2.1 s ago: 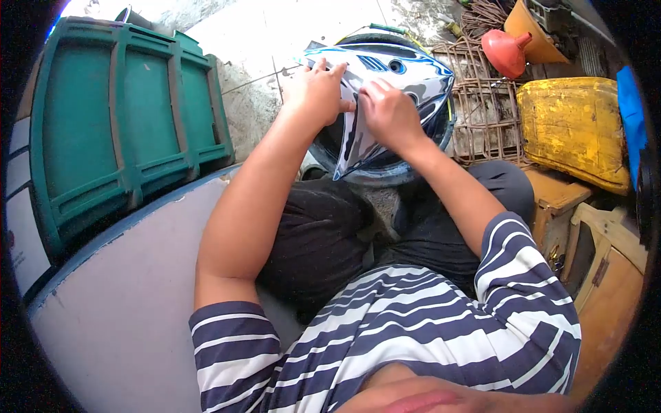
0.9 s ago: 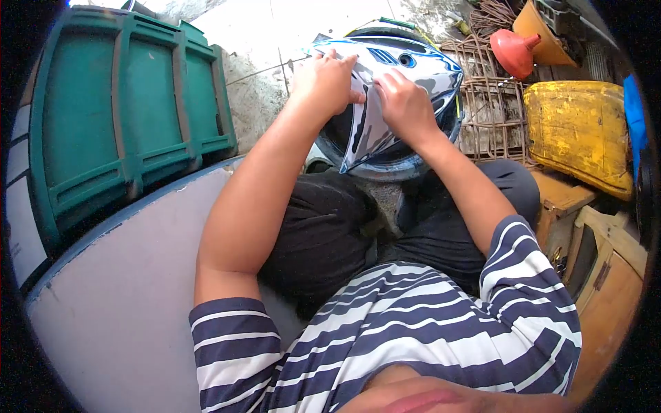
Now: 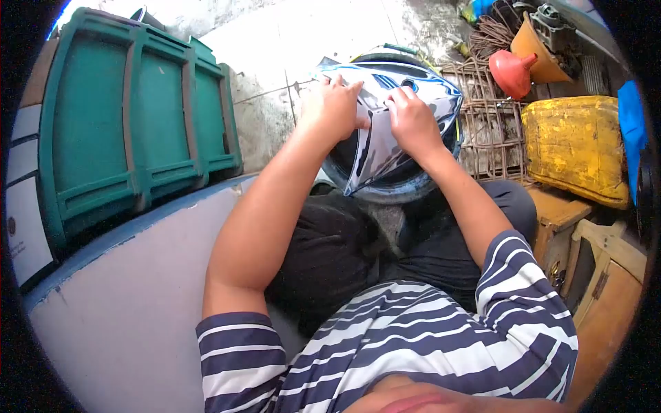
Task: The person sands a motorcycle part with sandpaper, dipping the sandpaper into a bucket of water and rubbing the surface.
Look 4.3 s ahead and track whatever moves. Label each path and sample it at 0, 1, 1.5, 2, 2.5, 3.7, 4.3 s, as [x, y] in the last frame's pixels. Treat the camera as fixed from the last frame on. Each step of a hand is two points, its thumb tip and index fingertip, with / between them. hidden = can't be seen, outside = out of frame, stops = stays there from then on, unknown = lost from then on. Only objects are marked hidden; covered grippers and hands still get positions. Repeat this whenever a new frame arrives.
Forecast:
small folded piece of sandpaper: [389, 100] [387, 95] [373, 103] [367, 108] [377, 104] [375, 102] [391, 89]
right hand: [389, 101]/[391, 99] [398, 101]/[392, 100] [389, 108]/[381, 102] [384, 114]/[377, 109] [392, 107]/[383, 101] [387, 110]/[384, 99] [409, 98]/[396, 89]

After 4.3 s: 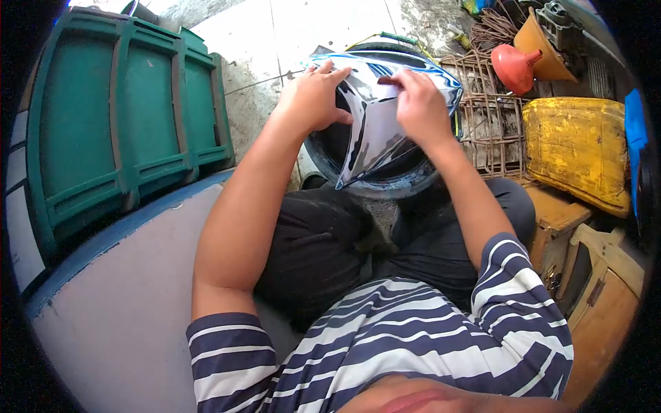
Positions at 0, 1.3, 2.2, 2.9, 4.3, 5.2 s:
small folded piece of sandpaper: [387, 81] [367, 97] [390, 80] [367, 98] [369, 98] [376, 95]
right hand: [406, 90]/[392, 81] [389, 97]/[375, 92] [401, 84]/[385, 72] [380, 107]/[366, 97] [375, 101]/[370, 95] [382, 94]/[376, 93]

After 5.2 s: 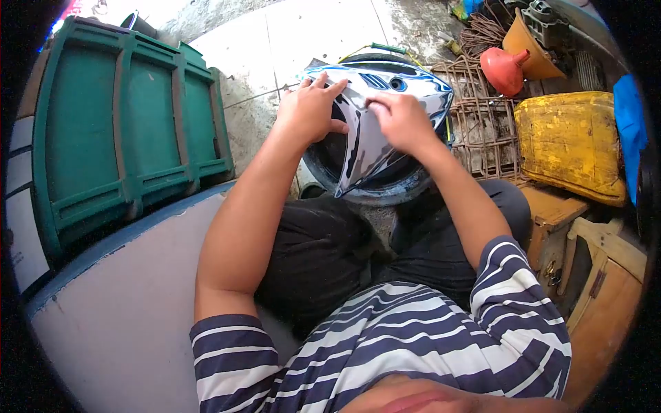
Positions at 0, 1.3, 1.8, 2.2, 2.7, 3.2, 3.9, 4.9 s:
small folded piece of sandpaper: [368, 104] [362, 101] [361, 104] [366, 103] [361, 105] [361, 106] [379, 114] [383, 122]
right hand: [373, 104]/[368, 102] [367, 106]/[365, 102] [369, 104]/[364, 99] [374, 110]/[368, 103] [368, 113]/[361, 105] [364, 122]/[359, 104] [358, 137]/[370, 113] [358, 144]/[371, 112]

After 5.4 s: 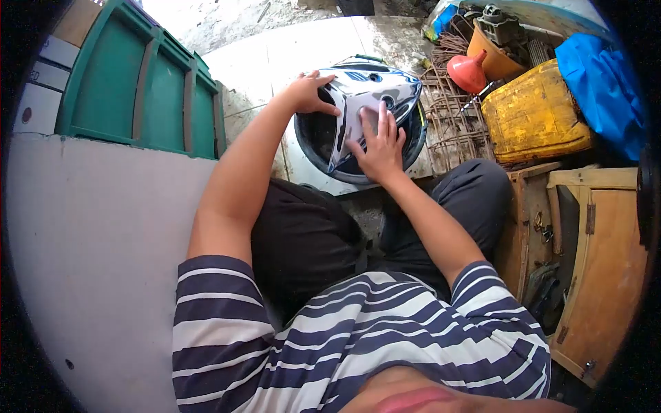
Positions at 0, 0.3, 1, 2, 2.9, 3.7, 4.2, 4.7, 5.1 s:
small folded piece of sandpaper: [370, 118] [363, 103] [388, 84] [370, 83] [364, 87] [359, 87] [348, 95] [364, 83] [347, 94]
right hand: [349, 141]/[364, 110] [356, 122]/[358, 101] [385, 93]/[383, 81] [368, 93]/[364, 86] [364, 95]/[365, 90] [366, 89]/[362, 89] [351, 103]/[348, 99] [365, 91]/[361, 88] [354, 102]/[347, 95]

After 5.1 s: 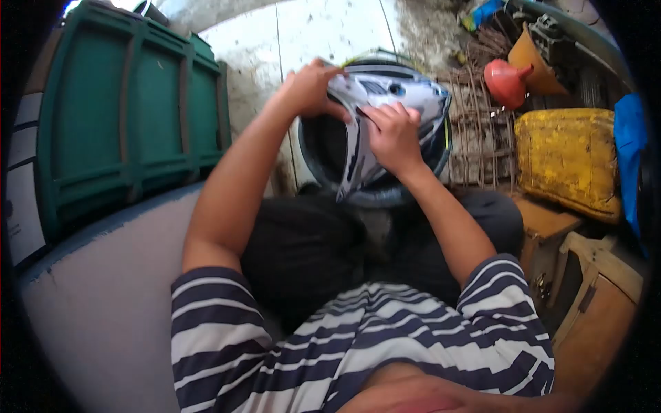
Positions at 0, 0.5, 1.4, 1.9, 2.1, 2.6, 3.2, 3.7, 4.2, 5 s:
small folded piece of sandpaper: [362, 109] [380, 104] [360, 115] [358, 113] [376, 106] [385, 101] [384, 100] [361, 111] [394, 91] [377, 100]
right hand: [369, 120]/[363, 110] [381, 114]/[376, 106] [367, 115]/[362, 110] [365, 115]/[359, 112] [381, 106]/[378, 104] [388, 105]/[386, 102] [389, 107]/[384, 101] [369, 116]/[363, 110] [394, 100]/[394, 97] [384, 104]/[380, 100]

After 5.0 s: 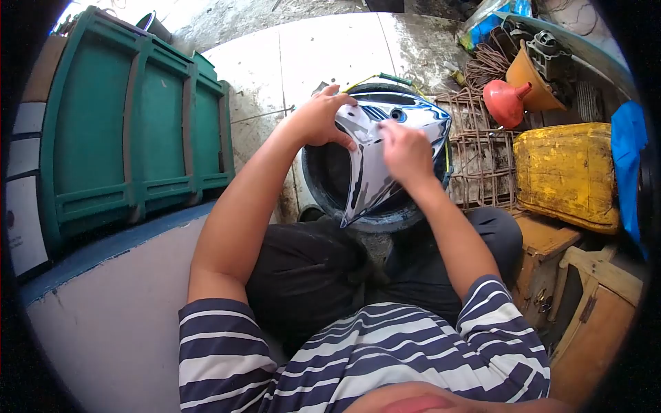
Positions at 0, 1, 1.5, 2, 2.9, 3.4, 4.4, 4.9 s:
small folded piece of sandpaper: [379, 127] [380, 128] [390, 122] [370, 136] [375, 130] [363, 138] [375, 126] [380, 123]
right hand: [386, 131]/[382, 127] [382, 137]/[376, 131] [395, 129]/[391, 122] [377, 136]/[374, 135] [381, 135]/[376, 131] [369, 145]/[363, 138] [377, 133]/[372, 131] [381, 132]/[378, 126]

